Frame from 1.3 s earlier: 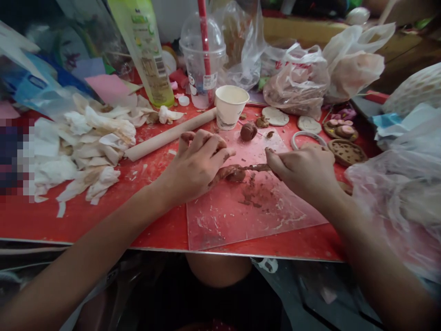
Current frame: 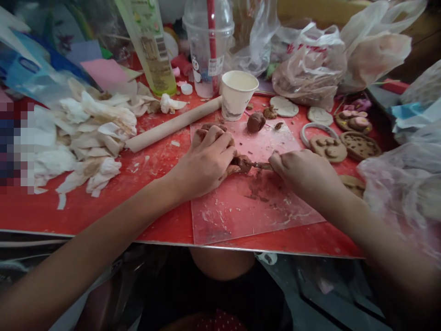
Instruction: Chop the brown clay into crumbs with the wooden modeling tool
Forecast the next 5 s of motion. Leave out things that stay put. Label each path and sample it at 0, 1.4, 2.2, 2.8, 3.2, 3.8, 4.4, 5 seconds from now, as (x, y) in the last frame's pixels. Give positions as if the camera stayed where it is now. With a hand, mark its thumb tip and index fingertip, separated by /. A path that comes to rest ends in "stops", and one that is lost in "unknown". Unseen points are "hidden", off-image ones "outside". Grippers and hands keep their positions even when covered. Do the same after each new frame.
wooden modeling tool: (266, 166) (263, 175) (267, 164) (270, 163) (273, 160) (266, 153) (265, 156) (259, 154)
left hand: (234, 163)/(230, 159) (236, 161)/(231, 157) (229, 148)/(231, 147) (228, 149)/(227, 146) (227, 149)/(226, 146) (226, 148)/(225, 146) (222, 148)/(224, 147) (221, 148)/(224, 148)
right hand: (282, 165)/(276, 169) (270, 171)/(277, 182) (266, 166)/(275, 169) (268, 167)/(278, 155) (278, 155)/(297, 161) (273, 132)/(294, 146) (277, 136)/(295, 153) (269, 135)/(287, 151)

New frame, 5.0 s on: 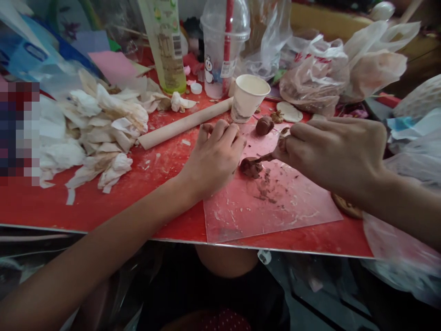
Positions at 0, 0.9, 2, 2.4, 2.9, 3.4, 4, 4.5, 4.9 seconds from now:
wooden modeling tool: (271, 156) (259, 165) (282, 174) (282, 173) (278, 171) (273, 168) (281, 166) (291, 165) (290, 169)
left hand: (235, 149)/(237, 149) (232, 149)/(236, 148) (240, 158)/(245, 161) (239, 158)/(246, 161) (238, 158)/(246, 162) (252, 164)/(246, 163) (254, 165)/(245, 160) (251, 159)/(251, 159) (249, 159)/(251, 159)
right hand: (284, 139)/(298, 155) (281, 157)/(275, 177) (294, 184)/(296, 182) (289, 181)/(290, 174) (284, 179)/(282, 171) (277, 169)/(282, 177) (293, 169)/(290, 170) (299, 168)/(293, 165) (300, 172)/(288, 167)

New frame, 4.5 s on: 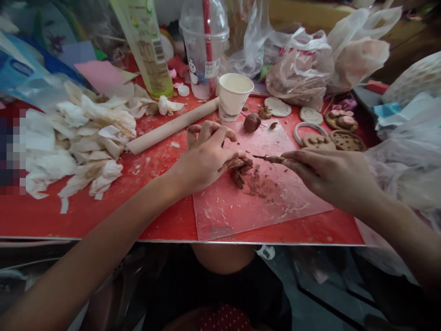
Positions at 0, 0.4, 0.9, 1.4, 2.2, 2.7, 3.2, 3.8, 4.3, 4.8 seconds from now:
wooden modeling tool: (278, 160) (276, 164) (268, 163) (261, 165) (270, 164) (259, 175) (260, 169) (264, 183) (276, 179) (277, 173)
left hand: (237, 157)/(238, 156) (235, 157)/(239, 157) (233, 156)/(239, 158) (234, 154)/(235, 158) (230, 154)/(230, 159) stops
right hand: (284, 162)/(280, 160) (284, 166)/(275, 162) (279, 165)/(274, 166) (272, 166)/(266, 171) (294, 168)/(276, 160) (269, 178)/(264, 171) (271, 175)/(264, 168) (283, 190)/(272, 193) (284, 185)/(281, 176) (282, 175)/(289, 183)

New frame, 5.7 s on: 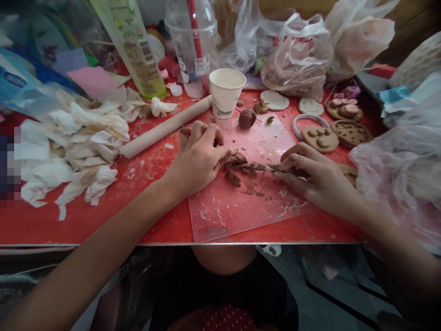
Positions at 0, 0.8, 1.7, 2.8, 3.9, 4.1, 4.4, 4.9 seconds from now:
wooden modeling tool: (271, 168) (280, 177) (278, 166) (260, 182) (275, 166) (267, 173) (264, 177) (265, 183)
left hand: (225, 153)/(226, 156) (225, 153)/(225, 156) (225, 154)/(231, 148) (220, 153)/(237, 152) (217, 148)/(235, 144) (216, 147)/(233, 145) (216, 148)/(230, 145) (215, 149)/(228, 146)
right hand: (279, 173)/(280, 174) (287, 182)/(284, 184) (286, 172)/(279, 168) (275, 193)/(260, 177) (276, 176)/(274, 166) (269, 181)/(268, 178) (271, 184)/(266, 182) (273, 190)/(258, 185)

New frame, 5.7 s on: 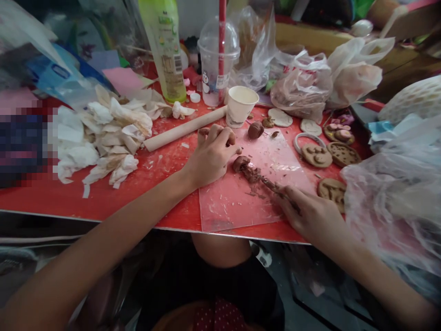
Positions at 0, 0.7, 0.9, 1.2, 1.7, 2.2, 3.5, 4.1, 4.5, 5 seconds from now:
wooden modeling tool: (274, 188) (278, 187) (291, 189) (275, 183) (283, 187) (274, 183) (284, 174) (267, 187) (274, 186) (271, 191)
right hand: (278, 197)/(276, 196) (282, 196)/(282, 197) (296, 200)/(296, 200) (279, 189)/(278, 191) (288, 193)/(287, 195) (279, 192)/(278, 192) (289, 185)/(288, 180) (275, 201)/(262, 188) (279, 194)/(279, 198) (277, 199)/(275, 202)

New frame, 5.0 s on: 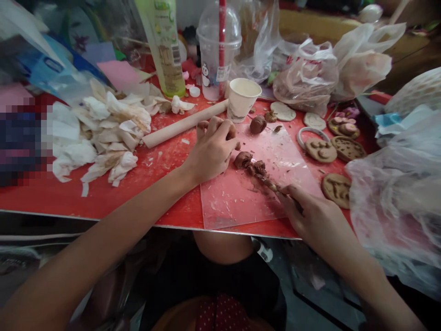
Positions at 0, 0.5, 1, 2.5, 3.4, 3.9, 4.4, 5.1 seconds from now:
wooden modeling tool: (274, 188) (275, 178) (280, 189) (276, 187) (282, 187) (281, 175) (275, 183) (275, 179)
right hand: (280, 196)/(278, 198) (282, 185)/(282, 188) (287, 200)/(287, 201) (281, 195)/(279, 200) (289, 188)/(294, 199) (290, 183)/(286, 180) (284, 197)/(278, 194) (283, 186)/(280, 190)

